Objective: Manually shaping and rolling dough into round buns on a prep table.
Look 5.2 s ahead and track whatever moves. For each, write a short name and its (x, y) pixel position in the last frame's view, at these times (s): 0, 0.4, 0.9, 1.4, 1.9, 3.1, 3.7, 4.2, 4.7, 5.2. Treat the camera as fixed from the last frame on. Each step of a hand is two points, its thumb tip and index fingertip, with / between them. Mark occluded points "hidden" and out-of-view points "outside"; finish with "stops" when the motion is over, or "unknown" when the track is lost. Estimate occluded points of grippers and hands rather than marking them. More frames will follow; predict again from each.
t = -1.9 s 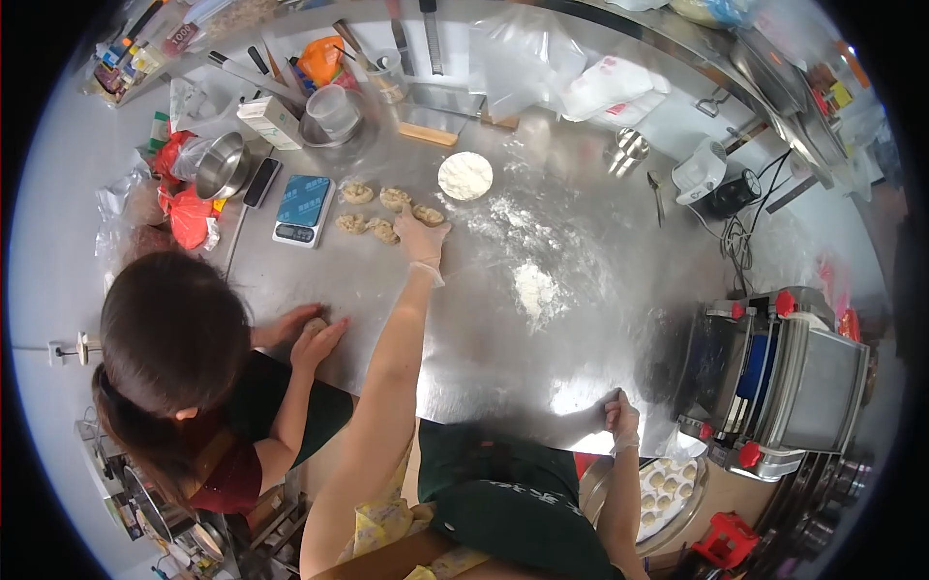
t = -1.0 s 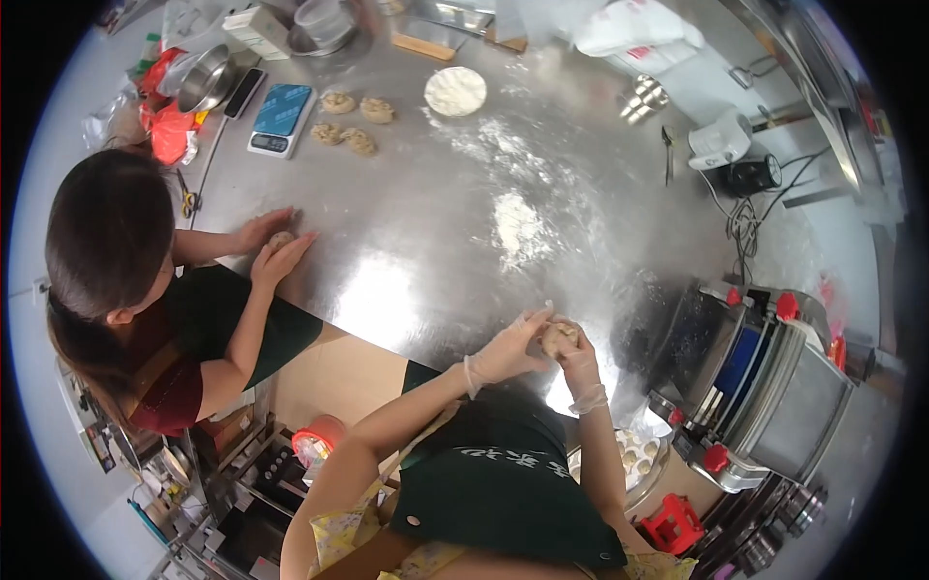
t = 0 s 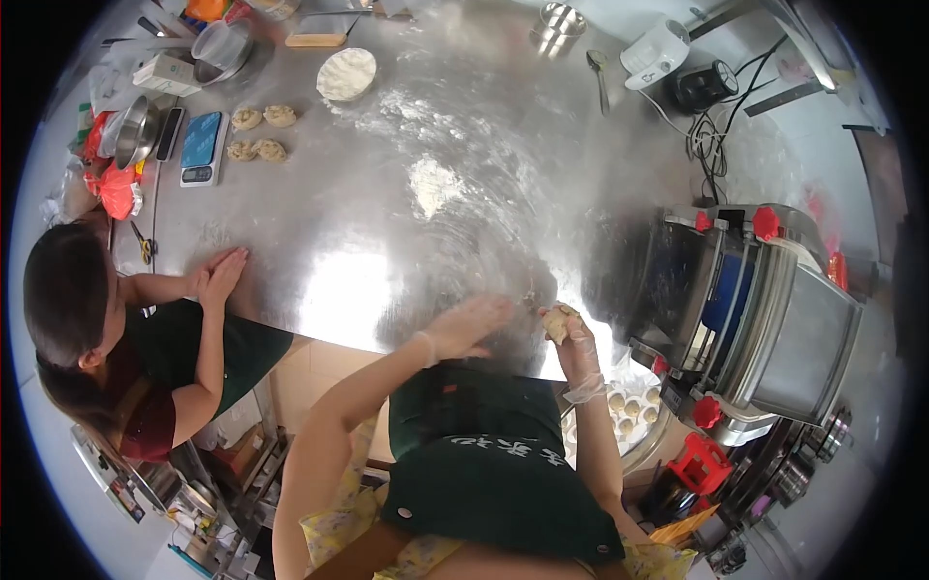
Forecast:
speckled dough ball: (557, 323) (540, 300) (500, 288) (494, 286) (494, 292) (519, 291) (515, 297) (500, 292) (505, 290) (509, 287)
left hand: (490, 359)/(510, 314) (526, 310)/(534, 268) (485, 297)/(485, 276) (481, 296)/(483, 279) (491, 336)/(502, 314) (514, 277)/(519, 268) (505, 310)/(517, 287) (513, 314)/(504, 289) (511, 305)/(509, 289) (507, 301)/(510, 290)
right hand: (574, 319)/(556, 307) (523, 308)/(543, 284) (504, 266)/(516, 254) (497, 254)/(503, 246) (493, 241)/(500, 245) (549, 263)/(541, 266) (539, 276)/(541, 268) (494, 257)/(504, 258) (507, 251)/(517, 261) (528, 247)/(533, 263)

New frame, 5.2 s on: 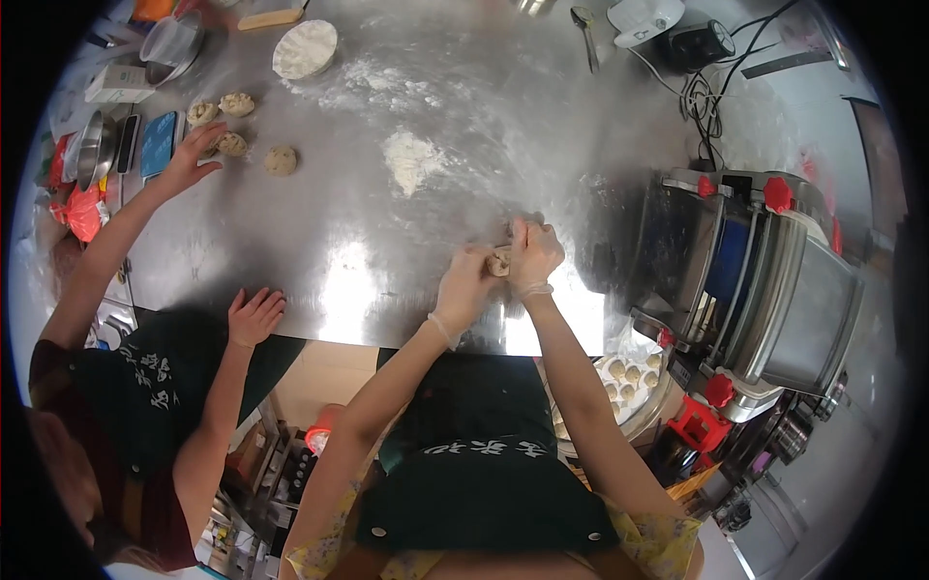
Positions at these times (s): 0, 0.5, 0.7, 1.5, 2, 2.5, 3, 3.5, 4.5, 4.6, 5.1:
speckled dough ball: (499, 262) (505, 262) (505, 270) (512, 272) (504, 283) (503, 278) (496, 278) (502, 266) (522, 272) (522, 270) (520, 287)
left hand: (499, 277)/(500, 266) (497, 265)/(494, 259) (504, 297)/(509, 289) (494, 286)/(500, 277) (487, 298)/(507, 276) (506, 308)/(514, 288) (501, 293)/(495, 271) (501, 280)/(500, 261) (517, 296)/(525, 279) (518, 285)/(522, 265) (512, 302)/(524, 289)
right hand: (517, 219)/(523, 235) (522, 229)/(525, 238) (518, 242)/(522, 246) (537, 247)/(537, 247) (518, 256)/(524, 250) (535, 271)/(531, 267) (481, 217)/(498, 231) (500, 219)/(511, 235) (540, 246)/(539, 255) (546, 238)/(546, 242) (533, 269)/(536, 269)

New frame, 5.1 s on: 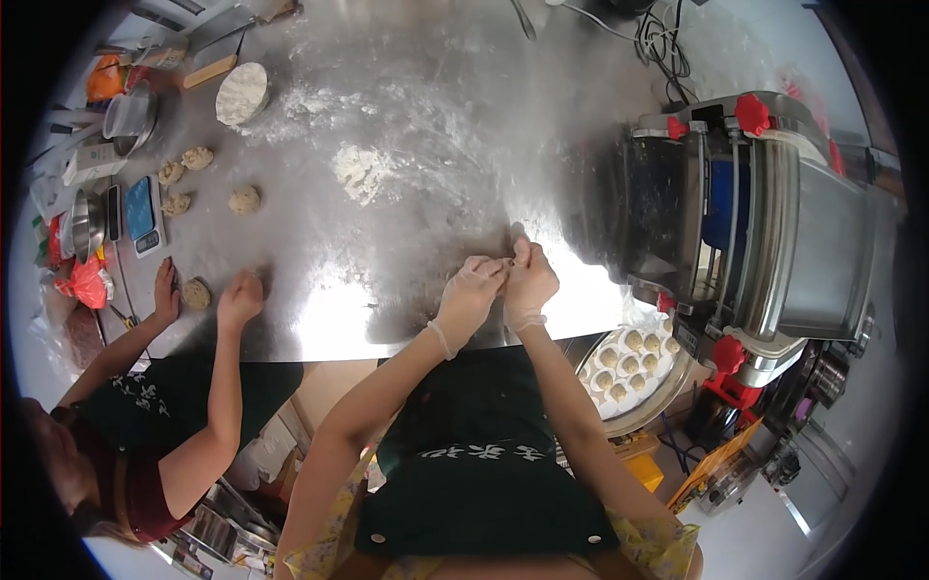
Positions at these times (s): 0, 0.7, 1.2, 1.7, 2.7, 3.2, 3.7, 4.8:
speckled dough ball: (505, 273) (483, 282) (485, 288) (483, 285) (479, 271) (490, 263) (506, 273) (482, 260)
left hand: (498, 290)/(508, 273) (475, 313)/(489, 298) (470, 290)/(486, 283) (470, 295)/(477, 263) (485, 286)/(485, 266) (487, 275)/(485, 260) (505, 288)/(508, 263) (482, 278)/(486, 245)
right hand: (517, 251)/(521, 251) (506, 257)/(512, 250) (519, 265)/(508, 264) (519, 269)/(519, 259) (475, 226)/(486, 238) (496, 221)/(507, 235) (520, 238)/(523, 250) (502, 221)/(505, 235)

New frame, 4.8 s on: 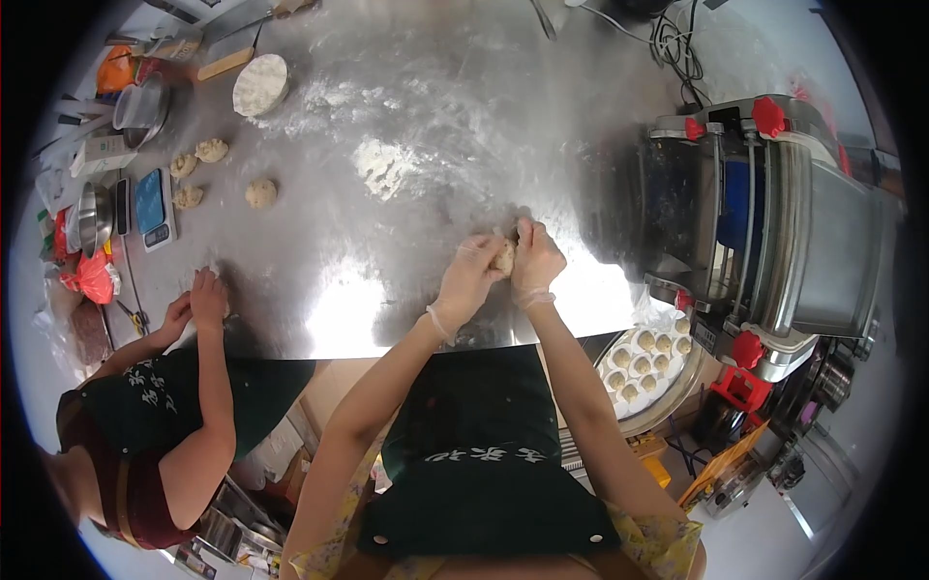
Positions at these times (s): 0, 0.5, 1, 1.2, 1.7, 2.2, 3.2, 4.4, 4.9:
speckled dough ball: (502, 260) (508, 287) (506, 298) (489, 270) (493, 301) (528, 311) (539, 299) (552, 297) (568, 305)
left hand: (502, 277)/(507, 245) (505, 306)/(515, 279) (513, 319)/(519, 293) (514, 269)/(516, 262) (540, 324)/(518, 244) (552, 295)/(543, 241) (549, 284)/(537, 225) (593, 302)/(573, 228) (590, 295)/(564, 232)
right hand: (523, 221)/(525, 235) (524, 256)/(524, 263) (575, 288)/(567, 284) (532, 283)/(530, 259) (562, 283)/(490, 229) (608, 313)/(549, 226) (591, 256)/(550, 206) (589, 248)/(517, 220) (588, 263)/(536, 231)

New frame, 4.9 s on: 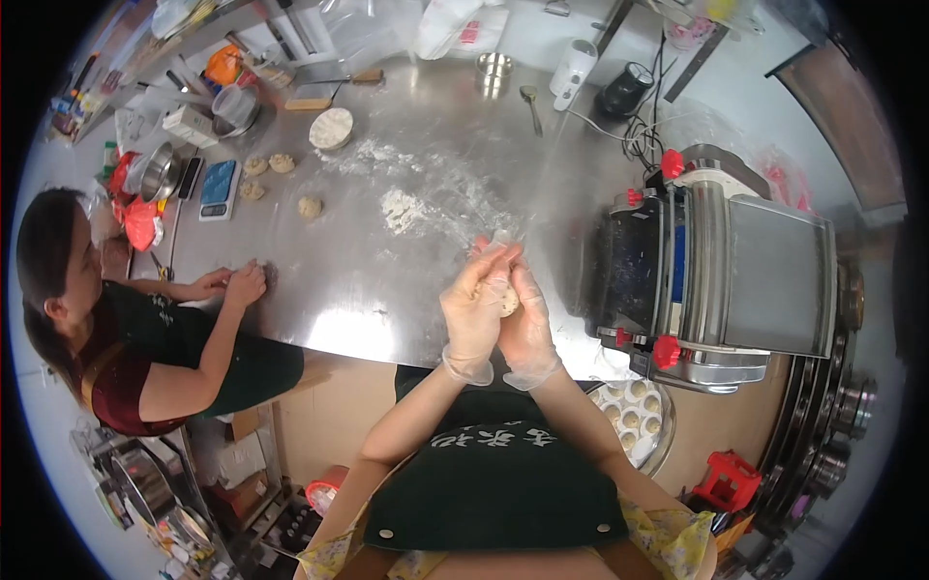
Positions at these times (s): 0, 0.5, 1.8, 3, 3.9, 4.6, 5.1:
speckled dough ball: (504, 297) (468, 311) (442, 341) (443, 305) (440, 315) (441, 305) (444, 318)
left hand: (516, 284)/(506, 247) (467, 296)/(457, 257) (436, 328)/(434, 302) (435, 302)/(447, 272) (446, 313)/(434, 277) (445, 305)/(444, 267) (442, 333)/(443, 296)
right hand: (517, 264)/(487, 246) (486, 278)/(462, 254) (465, 328)/(469, 314) (465, 311)/(473, 290) (448, 309)/(464, 288) unknown

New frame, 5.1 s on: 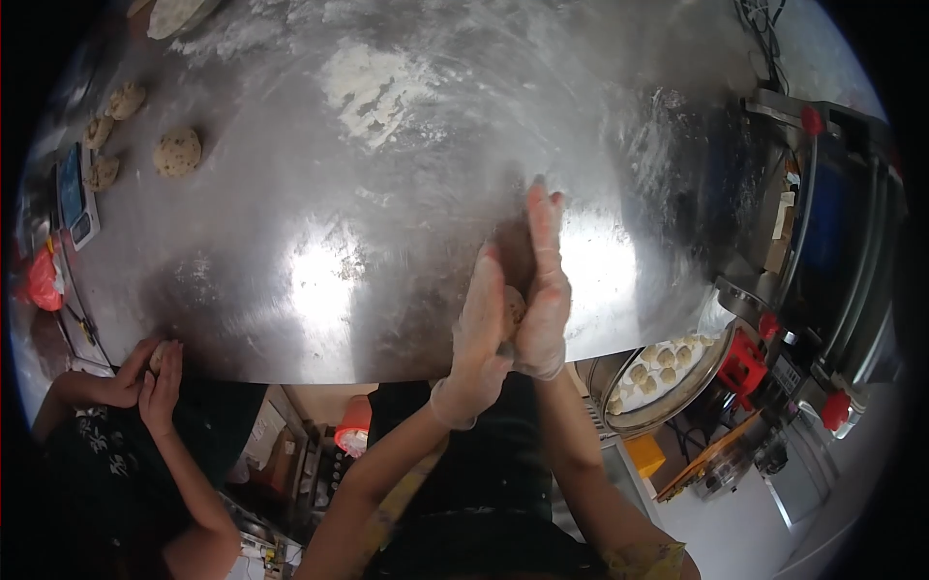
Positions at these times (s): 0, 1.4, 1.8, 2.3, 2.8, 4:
speckled dough ball: (509, 309) (501, 319) (500, 319) (498, 317) (534, 323) (629, 401)
left hand: (515, 345)/(493, 255) (505, 352)/(483, 268) (494, 338)/(464, 248) (422, 305)/(414, 247) (387, 266)/(403, 233) (352, 209)/(341, 180)

